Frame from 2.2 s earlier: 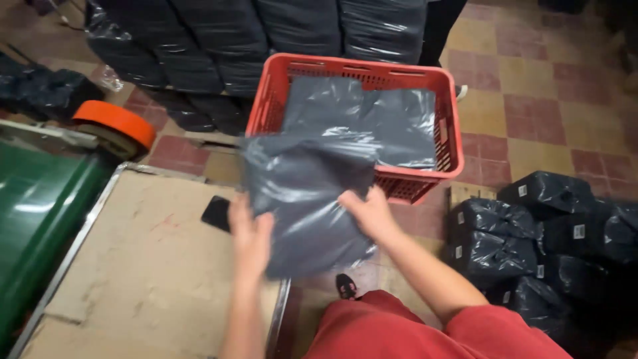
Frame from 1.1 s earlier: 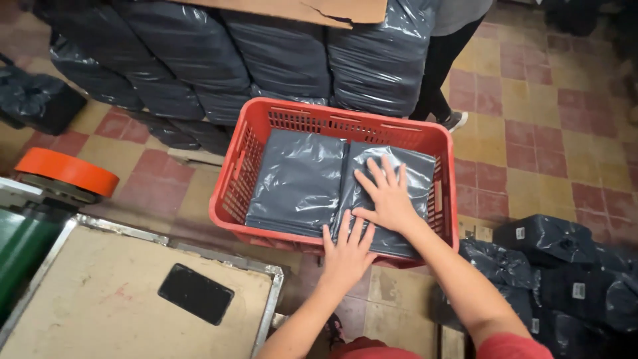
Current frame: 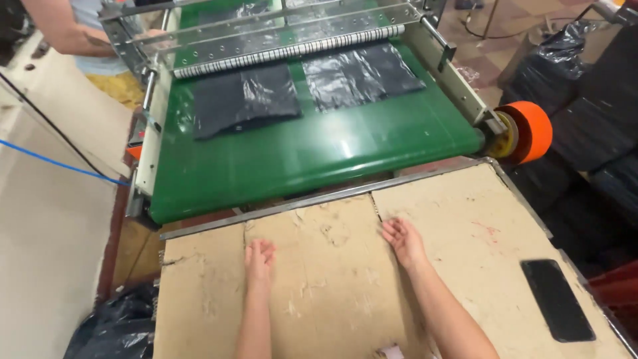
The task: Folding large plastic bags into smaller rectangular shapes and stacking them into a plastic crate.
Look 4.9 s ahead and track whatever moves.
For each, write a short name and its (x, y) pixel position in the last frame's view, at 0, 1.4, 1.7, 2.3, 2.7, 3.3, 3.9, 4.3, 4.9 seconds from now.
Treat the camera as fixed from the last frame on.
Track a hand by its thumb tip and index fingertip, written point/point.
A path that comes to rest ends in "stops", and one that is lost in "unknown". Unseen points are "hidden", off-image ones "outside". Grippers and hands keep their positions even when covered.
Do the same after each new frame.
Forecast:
black plastic bag: (245, 98) outside outside (268, 339) (272, 347) (282, 338) outside outside outside
left hand: (255, 240)/(263, 241) outside outside outside outside (303, 342)/(289, 315) (204, 356)/(235, 345) outside/(191, 354) outside
right hand: (402, 217)/(396, 218) outside (348, 348)/(351, 343) outside outside (327, 261)/(349, 250) outside outside outside/(351, 332)

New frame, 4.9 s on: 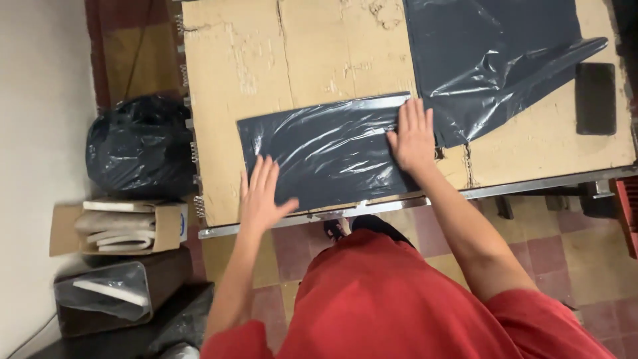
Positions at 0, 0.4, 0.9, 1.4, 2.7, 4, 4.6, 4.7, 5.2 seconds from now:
black plastic bag: (329, 155) (326, 156) (339, 149) (310, 153) (303, 146) stops
black plastic bag: (493, 60) (493, 60) (493, 60) (493, 60) (591, 90) (477, 36) (503, 52) (499, 63) (482, 92)
left hand: (300, 201)/(277, 164) (308, 228)/(300, 226) (289, 146)/(288, 141) (312, 131)/(296, 111) (548, 185)/(527, 180) (486, 41)/(472, 7) (407, 4)/(444, 20) (395, 19)/(429, 34) (400, 90)/(378, 68)
right hand: (387, 132)/(401, 105) (321, 229)/(311, 191) (370, 175)/(363, 177) (495, 124)/(496, 115) outside outside outside (568, 51)/(576, 45) (544, 135)/(542, 127)

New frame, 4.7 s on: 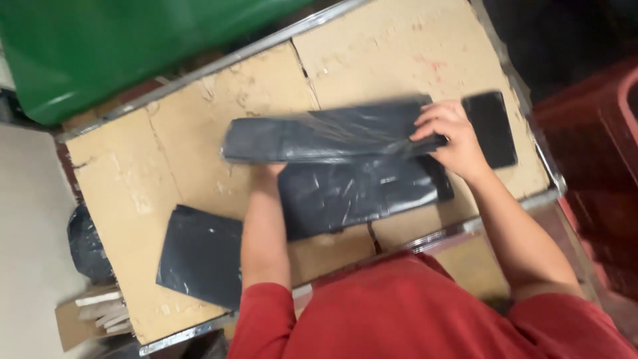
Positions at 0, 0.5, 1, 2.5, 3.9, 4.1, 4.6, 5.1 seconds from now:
black plastic bag: (349, 165) (353, 177) (367, 180) (364, 246) (196, 274) (198, 275) outside outside
left hand: (255, 121)/(300, 120) (285, 183)/(256, 169) (348, 246)/(338, 244) (258, 317)/(259, 302) (175, 239)/(152, 231) (186, 226)/(170, 221) (273, 313)/(254, 289) (632, 214)/(625, 194)
right hand: (410, 144)/(414, 139) (439, 197)/(431, 194) (355, 246)/(343, 215) (366, 218)/(364, 207) (227, 328)/(198, 289) (220, 344)/(199, 300) (300, 309)/(297, 286) outside

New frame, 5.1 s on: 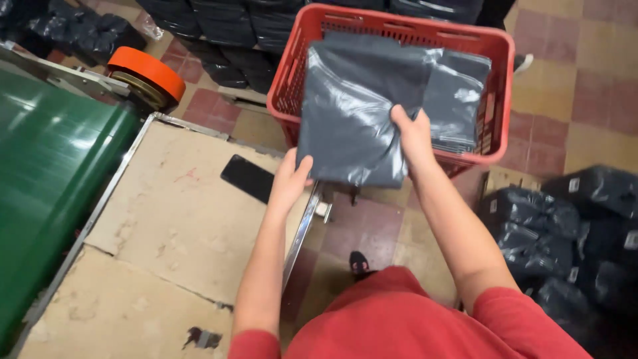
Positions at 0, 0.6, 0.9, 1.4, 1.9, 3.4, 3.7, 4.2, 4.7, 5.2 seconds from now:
black plastic bag: (359, 115) (355, 59) (356, 55) (344, 73) (336, 81) hidden hidden hidden hidden hidden
left hand: (310, 156)/(306, 147) (306, 91)/(301, 94) (359, 90)/(329, 67) (360, 102)/(326, 77) (277, 229)/(273, 222) outside outside outside (46, 340)/(56, 336) outside/(3, 353)
right hand: (392, 106)/(394, 104) (380, 57)/(387, 47) (329, 56)/(327, 29) (312, 66)/(317, 37) (242, 156)/(237, 147) (167, 331)/(157, 293) (167, 330)/(155, 292) (136, 279)/(143, 262) (110, 221)/(116, 221) (81, 197)/(86, 205)

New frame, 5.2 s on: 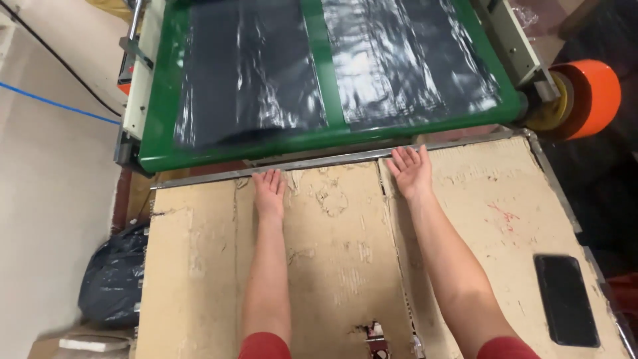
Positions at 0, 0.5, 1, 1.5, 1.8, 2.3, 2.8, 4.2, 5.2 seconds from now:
black plastic bag: (249, 70) (221, 184) (226, 345) (246, 343) (239, 354) outside outside (257, 294) (249, 317)
black plastic bag: (409, 58) (422, 173) (434, 260) stops
left hand: (252, 173)/(265, 171) (219, 261)/(224, 264) outside outside outside outside outside outside outside
right hand: (424, 145)/(409, 147) (401, 263)/(378, 266) (356, 347)/(360, 331) outside outside outside outside (372, 355)/(383, 342) outside/(377, 345)

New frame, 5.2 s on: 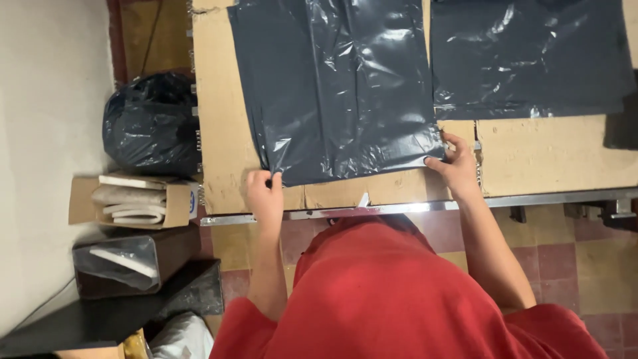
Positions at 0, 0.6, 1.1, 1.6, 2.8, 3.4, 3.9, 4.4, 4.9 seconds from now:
black plastic bag: (337, 88) (341, 78) (342, 80) (344, 80) (335, 129) (337, 119) (335, 129) (339, 151) (348, 134)
left hand: (276, 175)/(271, 179) (268, 172)/(262, 169) (304, 131)/(276, 105) (307, 67)/(288, 44) (259, 112)/(240, 103) (287, 130)/(256, 114) (296, 150)/(261, 122) (335, 203)/(325, 203) (301, 132)/(295, 134)
right hand: (428, 161)/(447, 134) (429, 166)/(449, 140) (365, 120)/(368, 95) (381, 25)/outside (418, 164)/(412, 149) (393, 119)/(419, 91) (372, 97)/(400, 64) (336, 213)/(328, 202) (390, 155)/(383, 160)

